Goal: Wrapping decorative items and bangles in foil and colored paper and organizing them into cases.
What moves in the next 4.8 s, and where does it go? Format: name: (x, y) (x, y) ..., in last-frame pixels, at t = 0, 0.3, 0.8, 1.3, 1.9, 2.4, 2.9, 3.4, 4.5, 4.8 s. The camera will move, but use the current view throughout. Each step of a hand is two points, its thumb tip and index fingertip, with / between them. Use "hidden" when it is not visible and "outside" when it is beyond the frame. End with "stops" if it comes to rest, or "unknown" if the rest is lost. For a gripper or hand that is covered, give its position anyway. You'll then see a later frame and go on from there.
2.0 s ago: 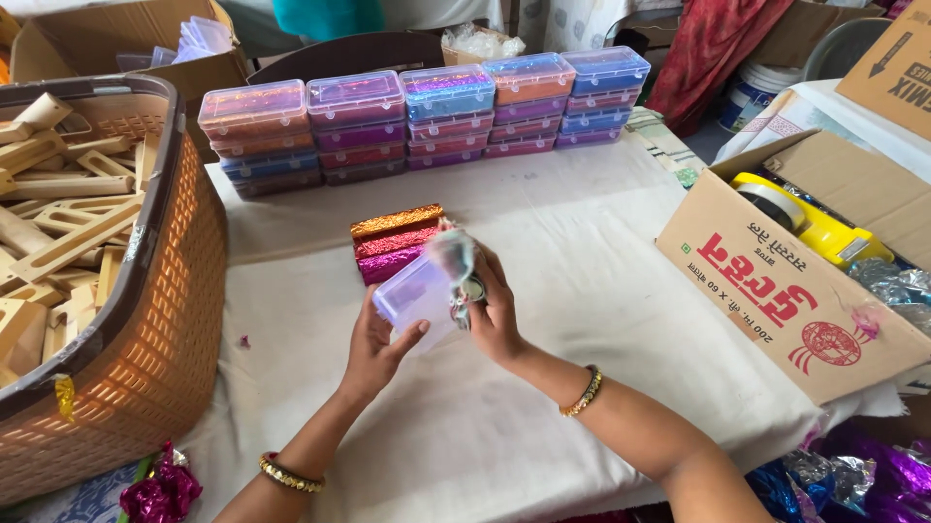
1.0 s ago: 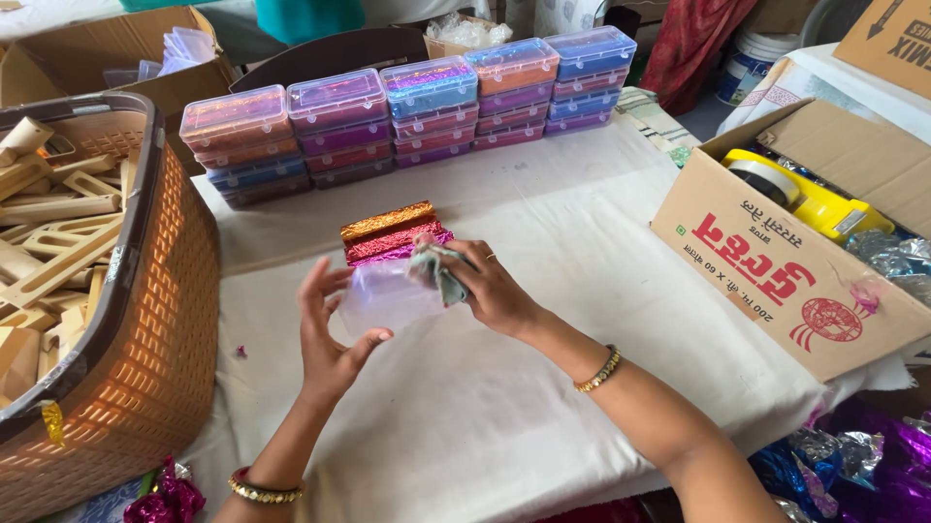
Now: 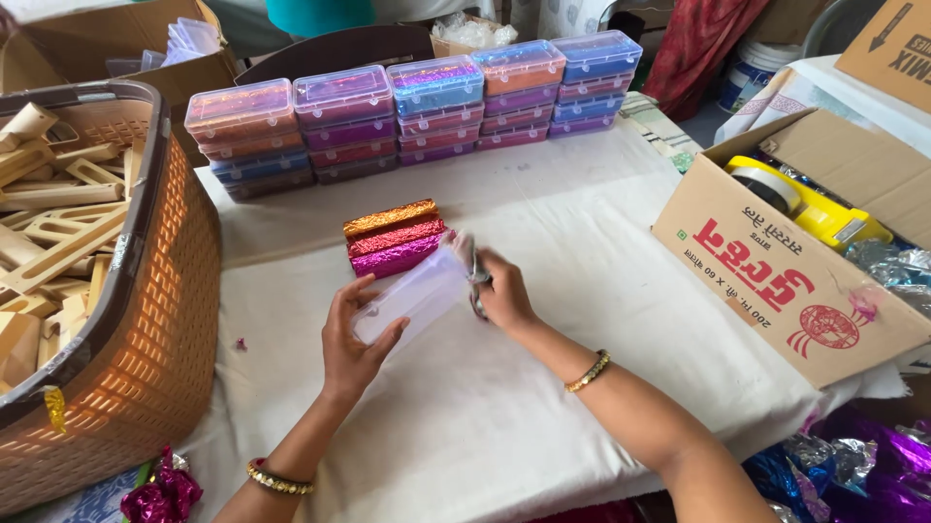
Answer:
clear hinged plastic case: (413, 299) (415, 297) (409, 288) (431, 326) (424, 337) (431, 327) (426, 338) (426, 338) (428, 334) (430, 331)
light blue patterned cloth: (467, 267) (455, 260) (474, 247) (397, 336) (419, 293) (474, 268) (443, 294) (399, 321) (432, 302) (406, 318)
left hand: (407, 322)/(371, 278) (407, 323)/(382, 281) (385, 302)/(372, 281) (407, 354)/(375, 275) (407, 356)/(379, 276) (411, 357)/(381, 279) (413, 361)/(381, 276) (389, 320)/(391, 304) (408, 363)/(377, 278) (403, 376)/(378, 279)
right hand: (475, 282)/(458, 266) (469, 278)/(457, 252) (477, 266)/(464, 241) (419, 344)/(395, 314) (419, 330)/(411, 283) (495, 280)/(480, 264) (448, 306)/(426, 290) (425, 312)/(431, 256) (437, 322)/(412, 307) (431, 336)/(402, 324)

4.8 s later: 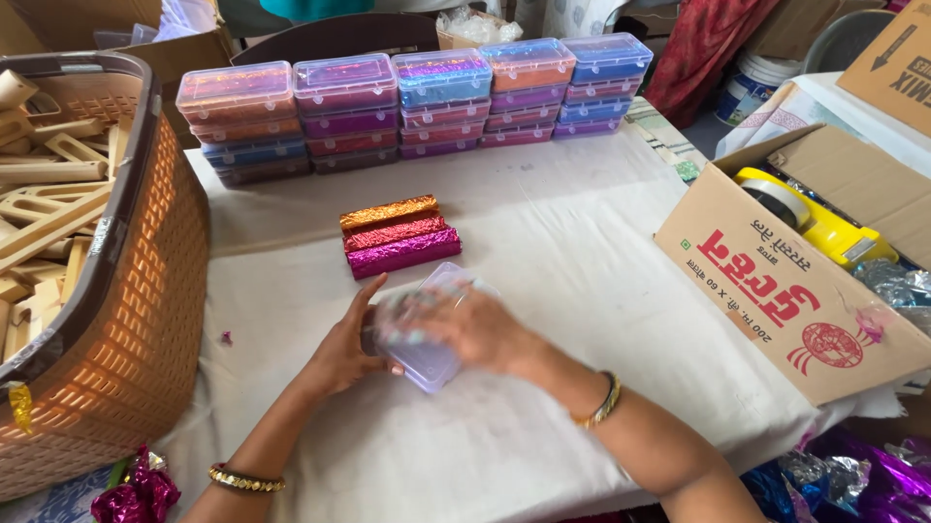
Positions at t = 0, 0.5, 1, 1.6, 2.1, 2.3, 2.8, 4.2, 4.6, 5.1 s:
clear hinged plastic case: (432, 331) (439, 323) (438, 335) (435, 332) (443, 325) (432, 328) (445, 323) (431, 311) (429, 299) (430, 316)
light blue patterned cloth: (410, 317) (417, 315) (463, 288) (429, 339) (416, 340) (439, 319) (410, 329) (462, 261) (446, 267) (451, 271)
left hand: (403, 376)/(382, 275) (402, 373)/(373, 267) (411, 358)/(389, 282) (436, 346)/(424, 306) (430, 380)/(388, 275) (426, 395)/(393, 280) (424, 390)/(394, 277) (424, 347)/(414, 305) (411, 331)/(402, 298) (399, 321)/(383, 293)
right hand: (435, 337)/(406, 323) (414, 345)/(388, 328) (498, 309)/(457, 270) (440, 336)/(421, 299) (450, 332)/(421, 310) (461, 325)/(432, 315) (436, 332)/(413, 320) (478, 283)/(463, 280) (473, 295)/(455, 292) (468, 298)/(445, 279)

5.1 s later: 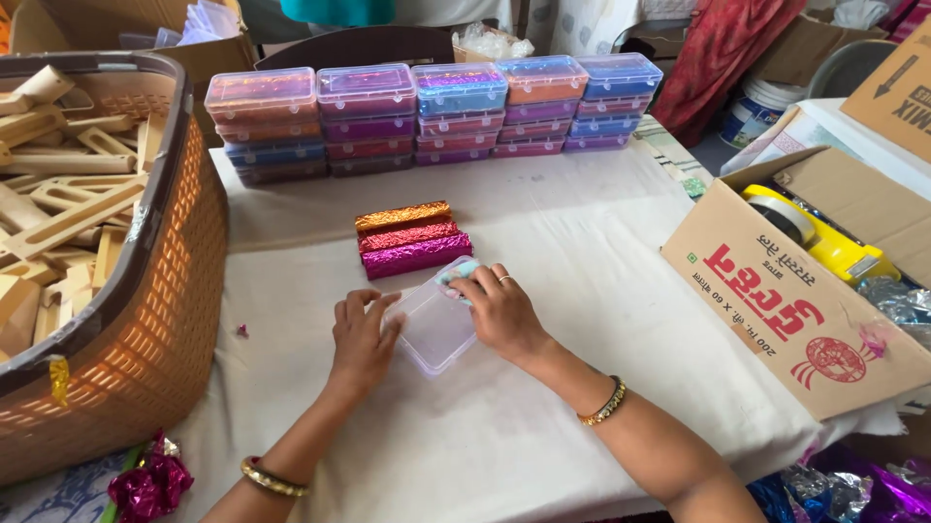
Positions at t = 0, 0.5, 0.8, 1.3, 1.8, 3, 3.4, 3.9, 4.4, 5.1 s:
clear hinged plastic case: (438, 318) (439, 324) (442, 317) (449, 314) (446, 315) (437, 346) (429, 346) (430, 333) (421, 323) (419, 321)
light blue patterned cloth: (460, 275) (447, 267) (468, 314) (515, 357) (479, 390) (445, 279) (423, 256) (380, 322) (374, 339) (392, 359)
left hand: (407, 322)/(392, 295) (441, 379)/(399, 298) (443, 381)/(399, 298) (442, 384)/(407, 282) (431, 385)/(412, 288) (372, 295)/(390, 270) (341, 290)/(388, 270) (340, 288)/(384, 278) (347, 290)/(365, 263) (362, 299)/(382, 299)
right hand: (476, 302)/(455, 282) (462, 296)/(442, 286) (479, 325)/(467, 311) (484, 343)/(471, 336) (450, 365)/(443, 369) (449, 291)/(448, 261) (434, 284)/(414, 268) (410, 334)/(393, 321) (408, 351)/(387, 339) (411, 371)/(404, 370)

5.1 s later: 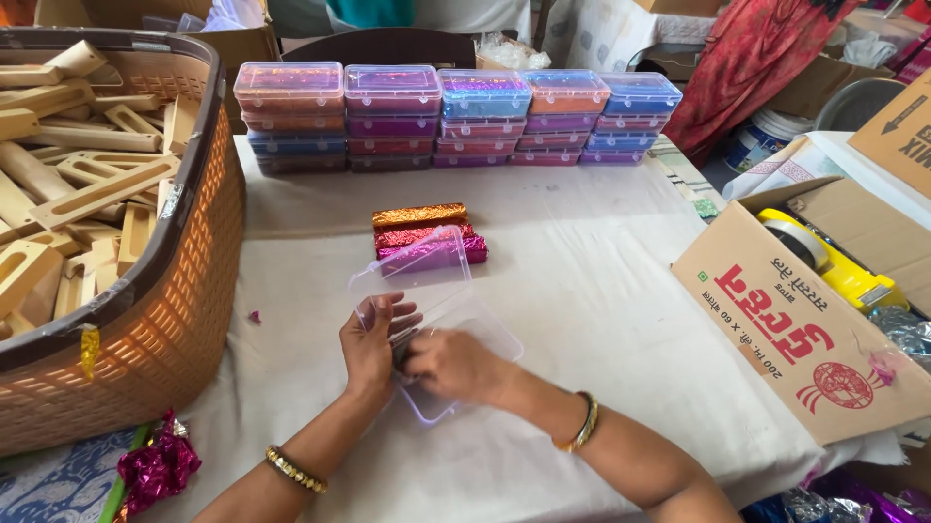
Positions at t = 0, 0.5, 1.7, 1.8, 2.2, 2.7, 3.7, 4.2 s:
clear hinged plastic case: (435, 323) (429, 326) (436, 331) (436, 331) (434, 332) (433, 336) (438, 340) (384, 305)
light blue patterned cloth: (407, 357) (429, 388) (420, 408) (410, 390) (456, 356) (471, 372) (416, 411) (561, 271)
left hand: (382, 297)/(400, 298) (378, 298)/(395, 300) (391, 300)/(402, 304) (390, 300)/(401, 305) (394, 300)/(405, 305) (395, 302)/(403, 304) (397, 305)/(406, 307) (347, 268)/(359, 273)
right hand: (425, 370)/(419, 369) (451, 384)/(433, 377) (437, 401)/(415, 403) (434, 386)/(417, 391) (464, 347)/(455, 345) (482, 370)/(468, 373) (439, 417)/(421, 400) (570, 272)/(565, 255)

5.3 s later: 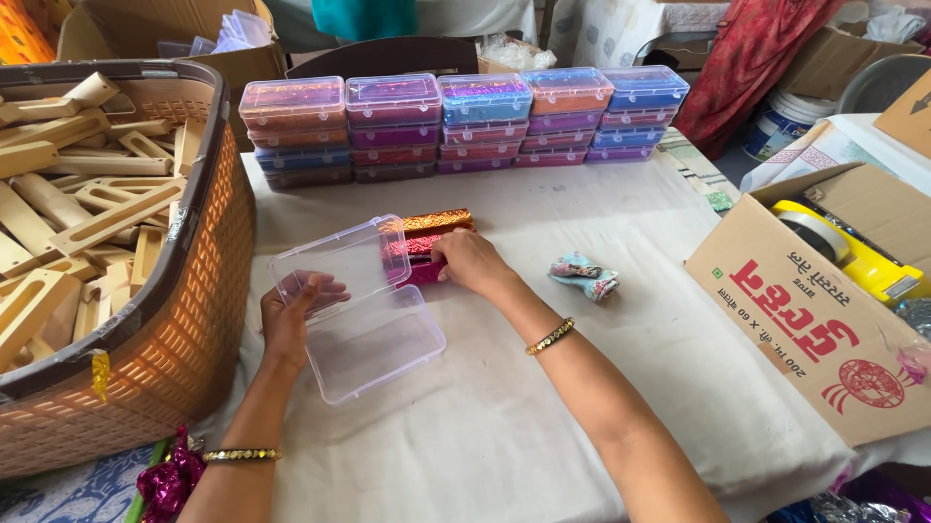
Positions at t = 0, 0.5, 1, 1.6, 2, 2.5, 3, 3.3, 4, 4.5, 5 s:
clear hinged plastic case: (361, 307) (360, 308) (360, 309) (360, 310) (360, 306) (363, 312) (369, 315) (375, 316) stops
magenta foil-wrapped roll: (433, 272) (434, 275) (453, 285) (454, 287) (462, 292) (493, 308) (518, 309) (503, 293) (405, 328) (388, 334) (385, 334)
right hand: (440, 275)/(439, 258) (441, 278)/(439, 264) (452, 285)/(450, 274) (454, 283)/(447, 264) (462, 290)/(459, 280) (493, 301)/(492, 294) (519, 297)/(517, 297) (505, 282)/(502, 282) (398, 317)/(396, 314) (379, 325)/(379, 317) (376, 328)/(378, 322)

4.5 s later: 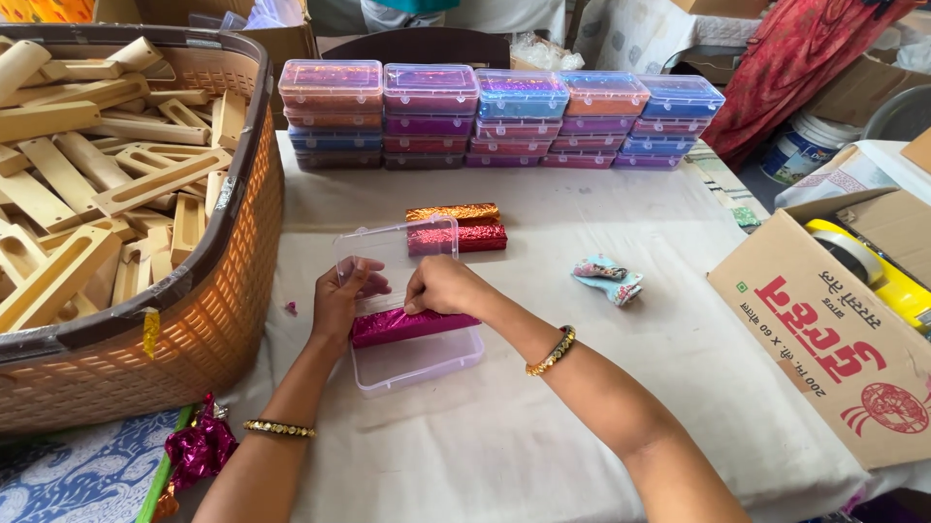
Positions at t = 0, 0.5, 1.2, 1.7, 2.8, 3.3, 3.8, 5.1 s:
red foil-wrapped roll: (457, 238) (457, 238) (457, 238) (457, 238) (454, 233) (475, 246) (514, 269) (441, 290)
right hand: (409, 313)/(408, 305) (406, 316)/(408, 309) (424, 340)/(406, 298) (432, 297)/(429, 259) (460, 242)/(454, 226) (480, 250)/(476, 232) (517, 275)/(516, 260) (467, 297)/(463, 275)

